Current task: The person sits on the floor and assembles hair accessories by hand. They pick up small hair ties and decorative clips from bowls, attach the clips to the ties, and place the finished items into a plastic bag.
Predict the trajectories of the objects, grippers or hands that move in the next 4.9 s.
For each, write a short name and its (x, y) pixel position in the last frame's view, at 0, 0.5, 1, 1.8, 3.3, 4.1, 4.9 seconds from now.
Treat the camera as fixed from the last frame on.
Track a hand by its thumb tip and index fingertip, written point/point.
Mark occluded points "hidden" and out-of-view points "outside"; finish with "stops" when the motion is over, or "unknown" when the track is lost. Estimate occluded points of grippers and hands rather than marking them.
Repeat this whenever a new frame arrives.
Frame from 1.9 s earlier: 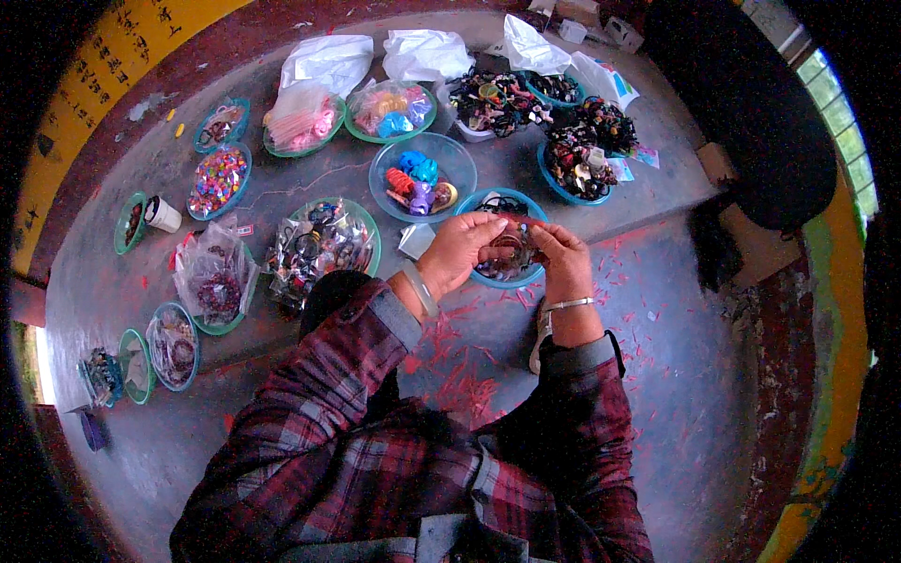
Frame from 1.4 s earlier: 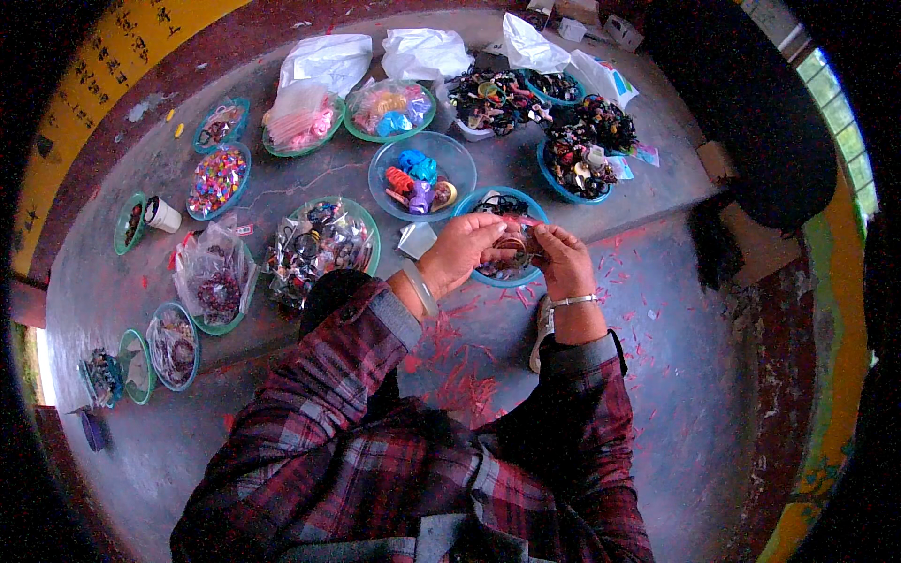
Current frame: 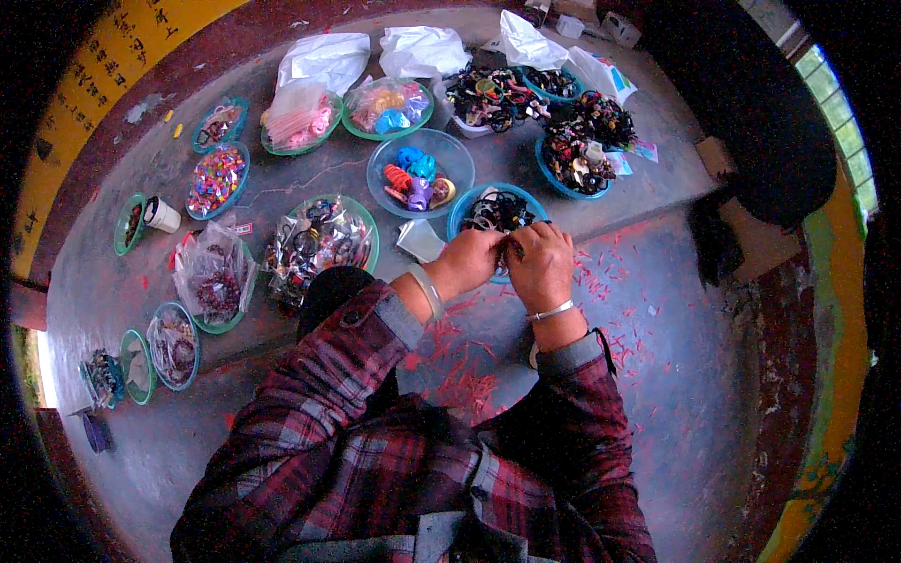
left hand: (501, 249)/(511, 241) (499, 256)/(505, 253) (501, 256)/(505, 250) (505, 242)/(509, 238) (508, 243)/(519, 236) (507, 231)/(513, 231) (505, 245)/(512, 230)
right hand: (513, 248)/(516, 238) (517, 248)/(516, 246) (515, 249)/(517, 246) (518, 239)/(521, 230) (519, 238)/(523, 234) (536, 235)/(538, 226) (516, 239)/(520, 230)

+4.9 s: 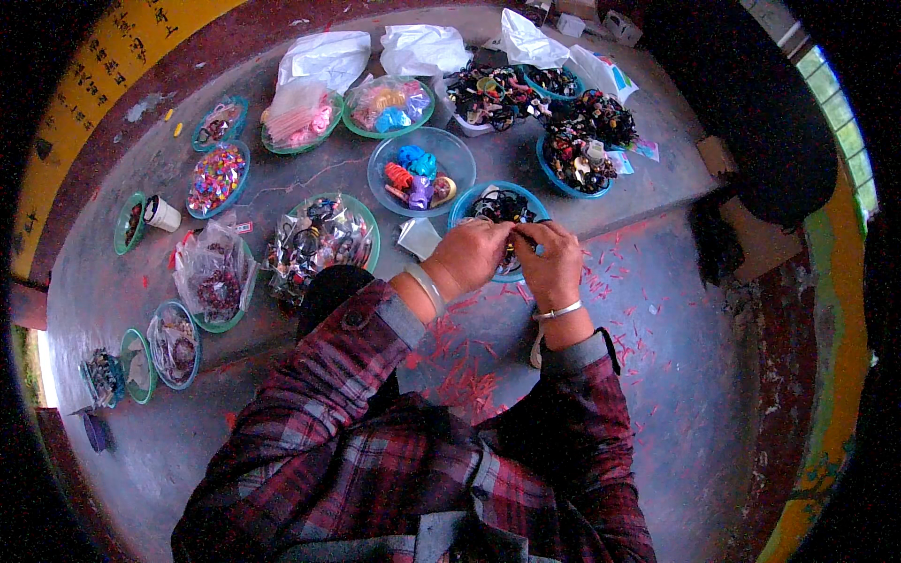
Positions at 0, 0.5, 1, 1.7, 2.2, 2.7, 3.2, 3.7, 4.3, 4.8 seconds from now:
clear packet of brown hair ties: (508, 249) (513, 248) (506, 248) (511, 249) (509, 244) (492, 233) (493, 243) (497, 272) (489, 307) (496, 312)
left hand: (506, 243)/(513, 228) (511, 234)/(514, 227) (509, 233)/(512, 226) (512, 240)/(518, 232) (507, 226)/(513, 229) (486, 208)/(499, 216) (487, 214)/(498, 223) (492, 245)/(501, 253) (485, 278)/(496, 287) (489, 281)/(501, 289)
right hand: (517, 237)/(521, 229) (522, 236)/(529, 230) (519, 238)/(521, 225) (520, 236)/(525, 229) (530, 230)/(532, 225) (588, 230)/(585, 229) (645, 358)/(649, 359) (626, 406)/(628, 399) (637, 422)/(633, 406) (624, 406)/(620, 405)

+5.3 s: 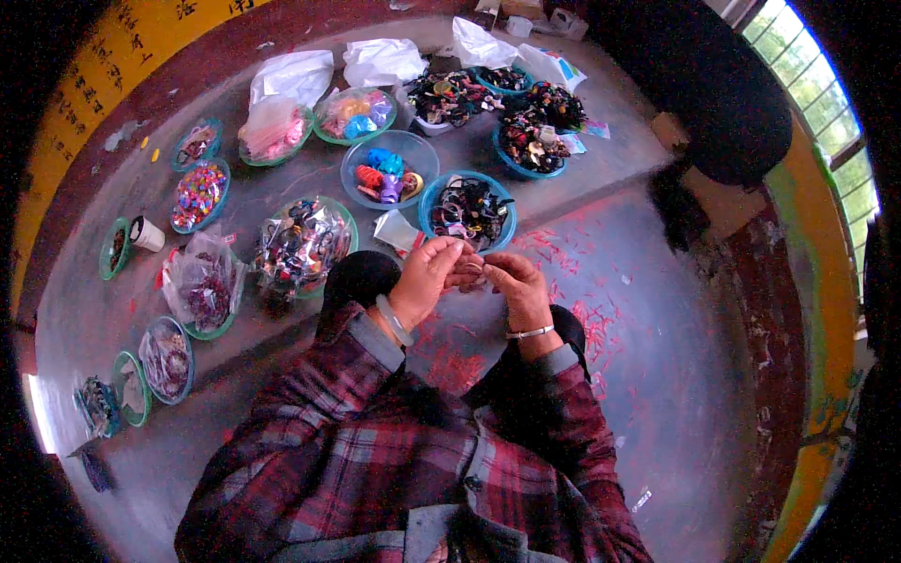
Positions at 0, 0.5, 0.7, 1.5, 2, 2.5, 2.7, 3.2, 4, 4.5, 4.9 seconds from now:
clear packet of brown hair ties: (469, 272) (483, 275) (481, 277) (483, 281) stops
left hand: (456, 243)/(470, 251) (478, 259)/(487, 257) (477, 261)/(487, 260) (475, 261)/(488, 263) (473, 260)/(487, 255) (469, 258)/(484, 255) (469, 257)/(485, 251) (477, 258)/(486, 264) stops
right hand: (491, 271)/(491, 260) (505, 268)/(503, 265) (503, 270)/(501, 267) (503, 276)/(501, 267) (507, 276)/(503, 265) (512, 276)/(506, 274) (513, 275)/(507, 274) (511, 276)/(504, 272) (501, 273)/(497, 272) (507, 271)/(500, 272) (509, 270)/(500, 270)

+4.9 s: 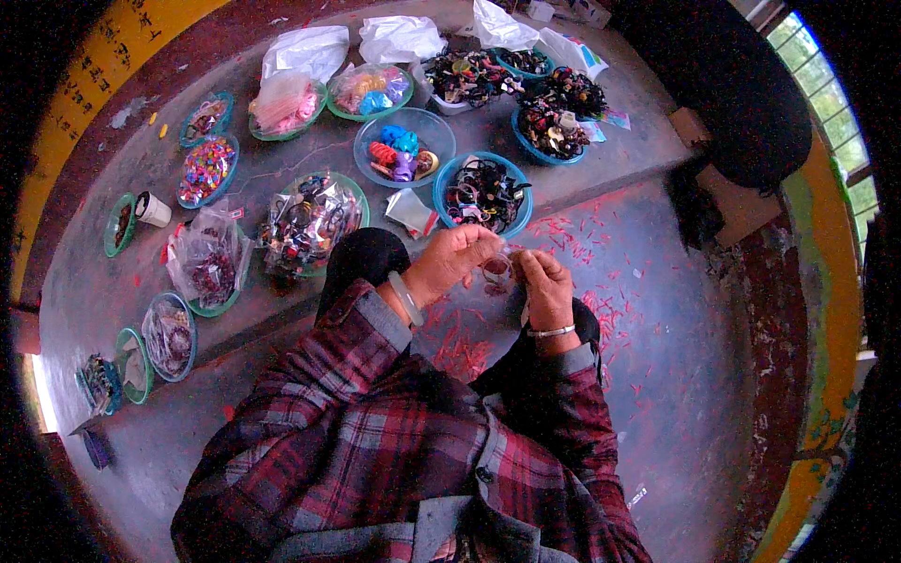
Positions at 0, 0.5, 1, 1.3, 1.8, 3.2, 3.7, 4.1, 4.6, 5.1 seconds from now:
clear packet of brown hair ties: (497, 270) (491, 274) (493, 272) (490, 270) (492, 269) (272, 248) (295, 266) (288, 254) (293, 257) (295, 252)
left hand: (496, 245)/(500, 254) (490, 253)/(491, 260) (487, 238)/(490, 253) (493, 248)/(490, 259) (495, 247)/(496, 255) (268, 249)/(272, 250) (290, 263)/(290, 264) (289, 256)/(286, 255) (283, 263)/(273, 265) (301, 263)/(290, 260)

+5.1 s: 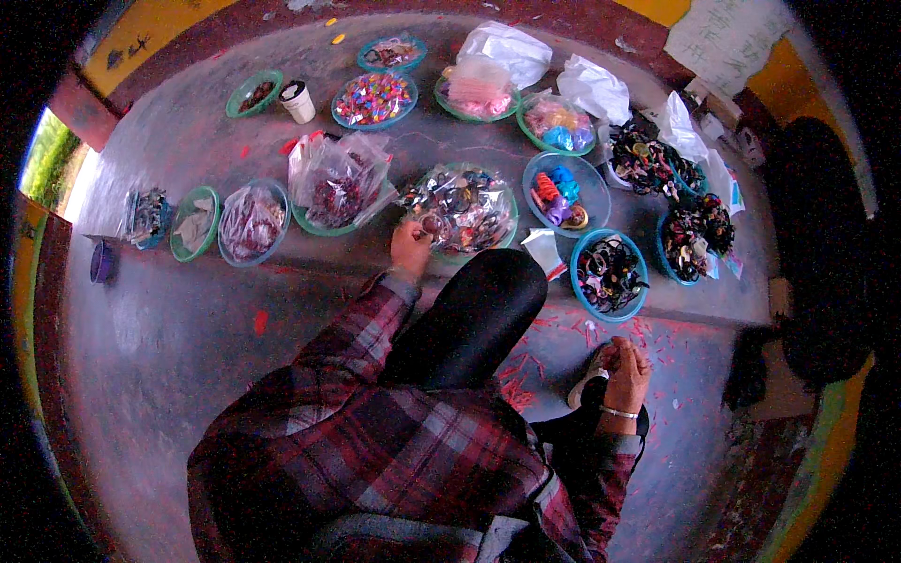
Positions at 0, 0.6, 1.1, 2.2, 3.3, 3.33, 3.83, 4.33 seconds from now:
small clear plastic bag with red strip: hidden hidden hidden (533, 256) (576, 260) (585, 261) (625, 274) (615, 296)
left hand: (430, 238)/(422, 228) (432, 232)/(428, 227) (500, 170)/(508, 189) (536, 270)/(537, 278) (583, 256)/(583, 261) (594, 259)/(593, 264) (616, 292)/(610, 296) (608, 297)/(610, 292)
right hand: (626, 343)/(618, 340) (623, 345)/(615, 344) (682, 336)/(663, 344) (662, 290)/(648, 296) (645, 286)/(633, 292) (647, 287)/(634, 291) (629, 289)/(625, 284) (624, 303)/(628, 295)

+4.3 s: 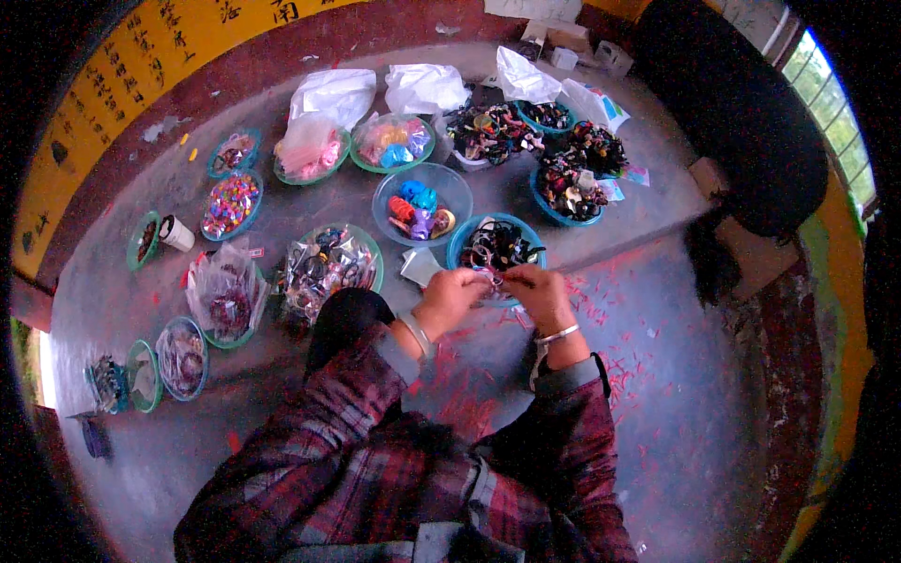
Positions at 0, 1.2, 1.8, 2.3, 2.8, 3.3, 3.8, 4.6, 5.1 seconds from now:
left hand: (484, 288)/(487, 281) (480, 275)/(485, 279) (477, 272)/(476, 276) (478, 268)/(482, 273) (484, 278)/(489, 275) (484, 277)/(489, 278) (486, 278)/(487, 276) (491, 288)/(490, 289) (492, 288)/(492, 291)

